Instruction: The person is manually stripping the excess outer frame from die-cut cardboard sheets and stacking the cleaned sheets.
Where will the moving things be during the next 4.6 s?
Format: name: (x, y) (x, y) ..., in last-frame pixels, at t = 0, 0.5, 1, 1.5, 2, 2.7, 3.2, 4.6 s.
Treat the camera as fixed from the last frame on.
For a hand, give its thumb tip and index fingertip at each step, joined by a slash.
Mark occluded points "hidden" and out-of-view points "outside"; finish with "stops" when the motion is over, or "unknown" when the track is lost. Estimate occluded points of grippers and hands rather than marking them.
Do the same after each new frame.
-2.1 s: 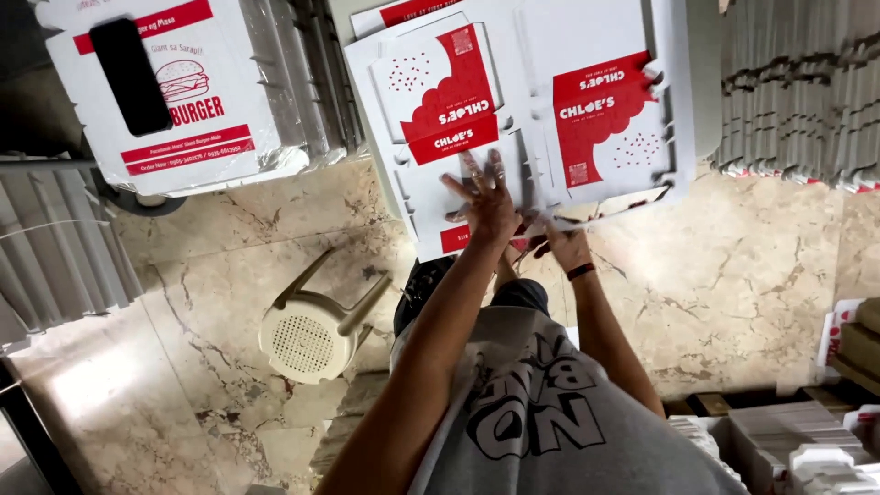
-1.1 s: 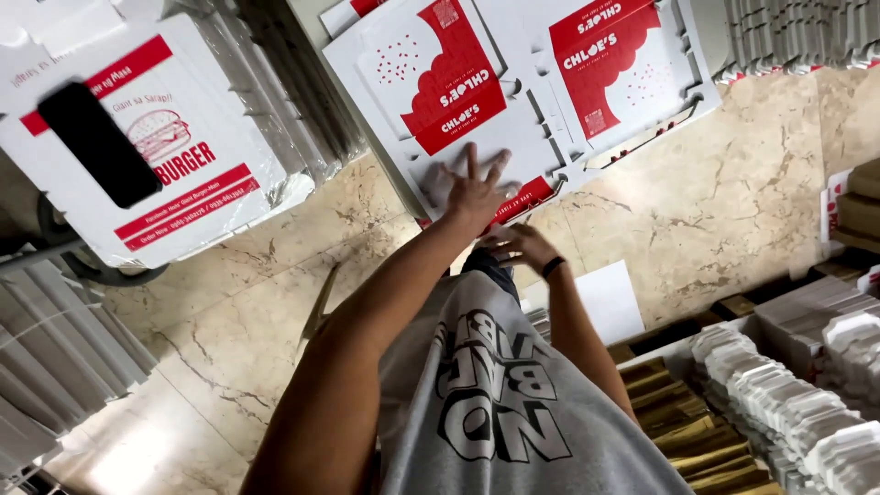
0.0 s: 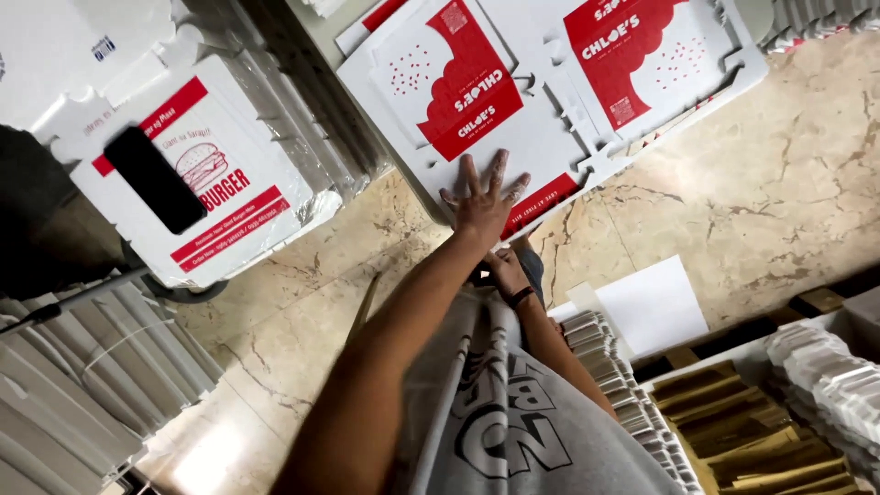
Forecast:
white cardboard offcut frame: (547, 71) (547, 63) (544, 59) (537, 67) (538, 61) (540, 68) (546, 69) (607, 56)
left hand: (489, 202)/(524, 174) (503, 197)/(533, 178) (495, 201)/(509, 160) (463, 195)/(418, 163) (460, 188)/(427, 155) (442, 184)/(425, 162) (439, 179)/(429, 144) (473, 166)/(469, 127)
right hand: (476, 241)/(492, 259) (499, 245)/(490, 264) (490, 244)/(485, 271) (723, 75)/(763, 38) (712, 3)/outside outside outside outside

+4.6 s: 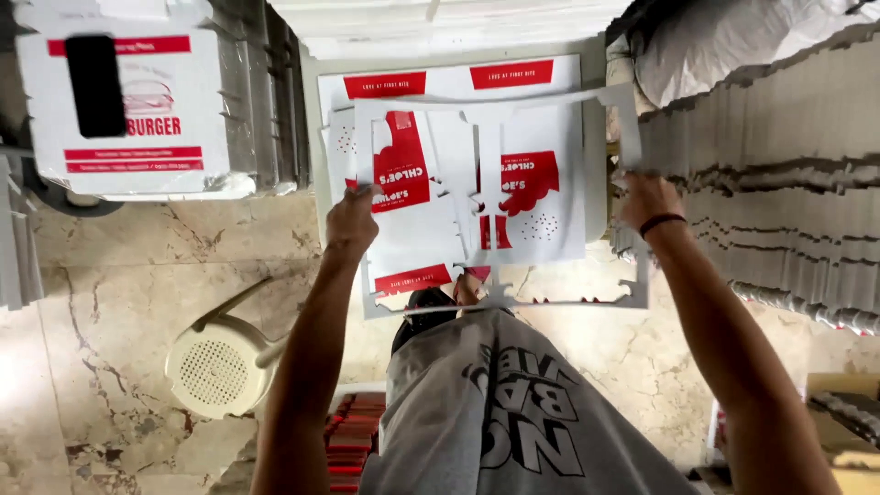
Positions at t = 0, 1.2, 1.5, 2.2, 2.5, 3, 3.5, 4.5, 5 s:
white cardboard offcut frame: (490, 199) outside outside outside stops
red and white Chloe's box blank: (399, 203) (399, 203) (399, 203) (399, 203) (392, 205) (415, 253) outside outside outside
left hand: (365, 220)/(377, 193) outside outside (299, 189)/(242, 165) (382, 272)/(350, 266) (387, 331)/(388, 311) (772, 341)/(774, 304) outside (871, 15)/outside
right hand: (641, 204)/(616, 182) outside outside (603, 142)/(593, 126) (432, 271)/(453, 233) (487, 273)/(489, 257) outside outside outside

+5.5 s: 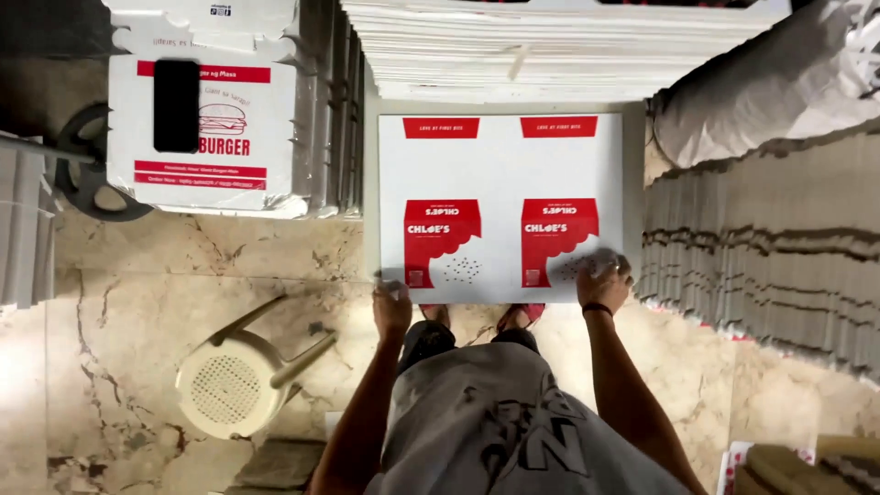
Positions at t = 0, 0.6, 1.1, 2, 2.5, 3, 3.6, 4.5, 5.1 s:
two-panel Chloe's die-cut sheet: (500, 206) (471, 234) (489, 211) (498, 233) (525, 220) (550, 207) (517, 208) (503, 199) (501, 197)
left hand: (402, 287)/(396, 282) (366, 298)/(374, 296) (313, 197)/(316, 205) unknown
right hand: (583, 269)/(612, 260) (584, 309)/(593, 307) (728, 245)/(708, 250) (604, 331)/(617, 320) unknown

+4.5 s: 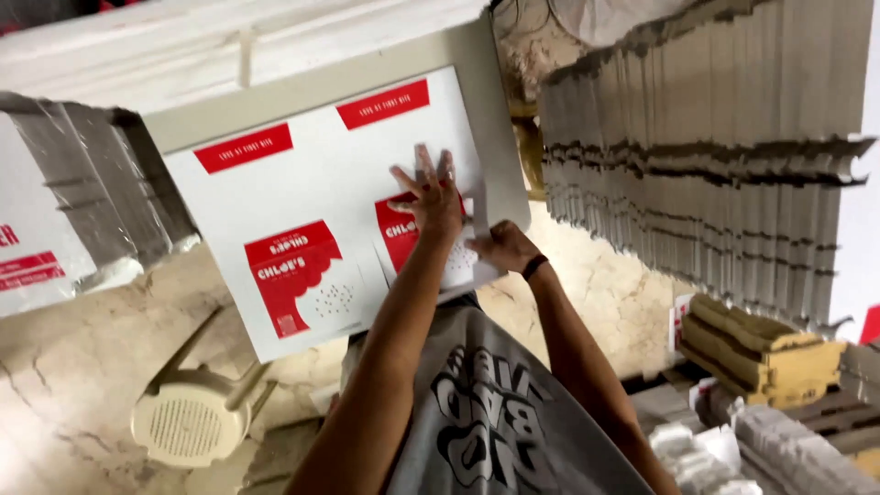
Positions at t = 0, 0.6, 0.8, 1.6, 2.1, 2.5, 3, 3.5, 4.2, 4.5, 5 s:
two-panel Chloe's die-cut sheet: (337, 213) (338, 216) (345, 216) (344, 218) (339, 220) (343, 217) (347, 216) (346, 214) (350, 216) (359, 196) (346, 211)
left hand: (451, 221)/(446, 164) (450, 196)/(411, 148) (449, 196)/(410, 148) (447, 197)/(422, 145) (437, 198)/(451, 160) (436, 200)/(452, 159) (397, 232)/(385, 195) (337, 310)/(320, 255) (328, 316)/(311, 253) (321, 309)/(311, 252) (314, 312)/(316, 257)
right hand: (468, 254)/(488, 269) (468, 179)/(462, 209) (481, 186)/(472, 209) (459, 156)/(470, 183) (443, 127)/(461, 146) (434, 103)/(447, 120) (504, 231)/(505, 240) (366, 304)/(380, 322) (312, 330)/(316, 344) (338, 330)/(341, 338) (285, 345)/(286, 375)

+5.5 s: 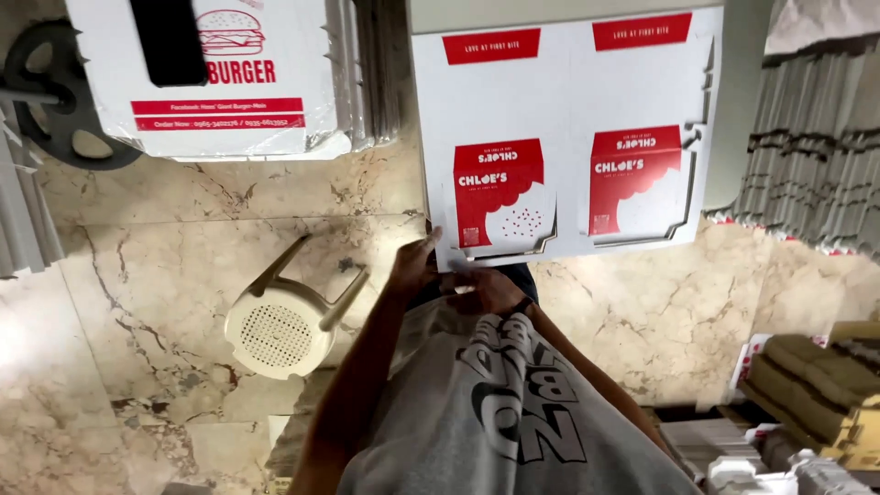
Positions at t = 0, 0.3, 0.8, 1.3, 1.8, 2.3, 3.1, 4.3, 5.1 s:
left hand: (440, 222)/(438, 238) (444, 216)/(454, 229) (431, 175)/(451, 205) (432, 167)/(444, 192) (427, 138)/(448, 174) (457, 132)/(470, 137) (412, 202)/(371, 180) (552, 148)/(508, 101) (565, 177)/(558, 194)
right hand: (466, 266)/(451, 278) (461, 208)/(479, 228) (450, 187)/(468, 214) (442, 166)/(463, 195) (444, 161)/(459, 194) (443, 153)/(449, 137) (553, 216)/(573, 223) (582, 161)/(566, 196) (581, 194)/(583, 214)

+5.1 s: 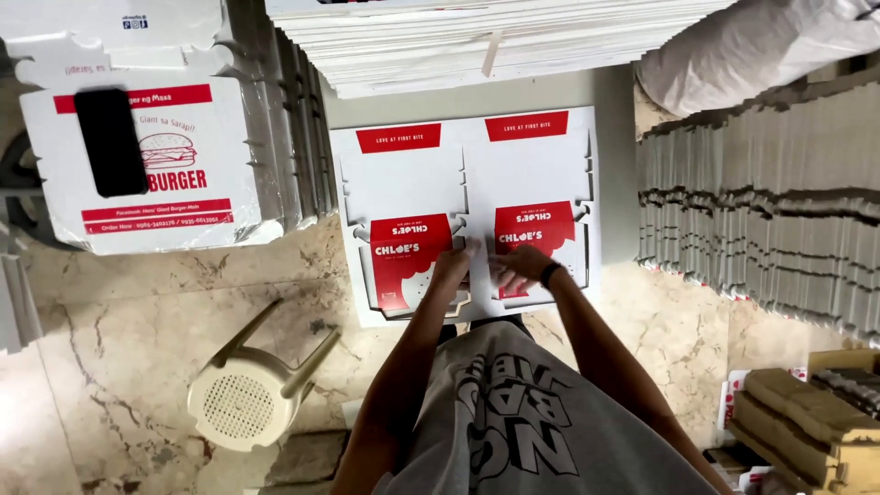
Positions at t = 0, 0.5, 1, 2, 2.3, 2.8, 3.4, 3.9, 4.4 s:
two-panel Chloe's die-cut sheet: (473, 213) (475, 210) (471, 205) (474, 204) (469, 196) (473, 219) (592, 264) (470, 224) (464, 193)
left hand: (472, 242)/(472, 257) (468, 224)/(480, 244) (472, 208)/(481, 223) (488, 262)/(479, 267) (466, 289)/(450, 282) (494, 135)/(474, 104) (463, 278)/(456, 268) (474, 312)/(473, 311) (536, 337)/(535, 325)
right hand: (487, 256)/(497, 273) (483, 226)/(504, 238) (477, 223)/(501, 242) (482, 217)/(488, 235) (542, 279)/(540, 314) (498, 293)/(478, 287) (698, 298)/(692, 283) (504, 163)/(513, 134) (590, 275)/(589, 270)

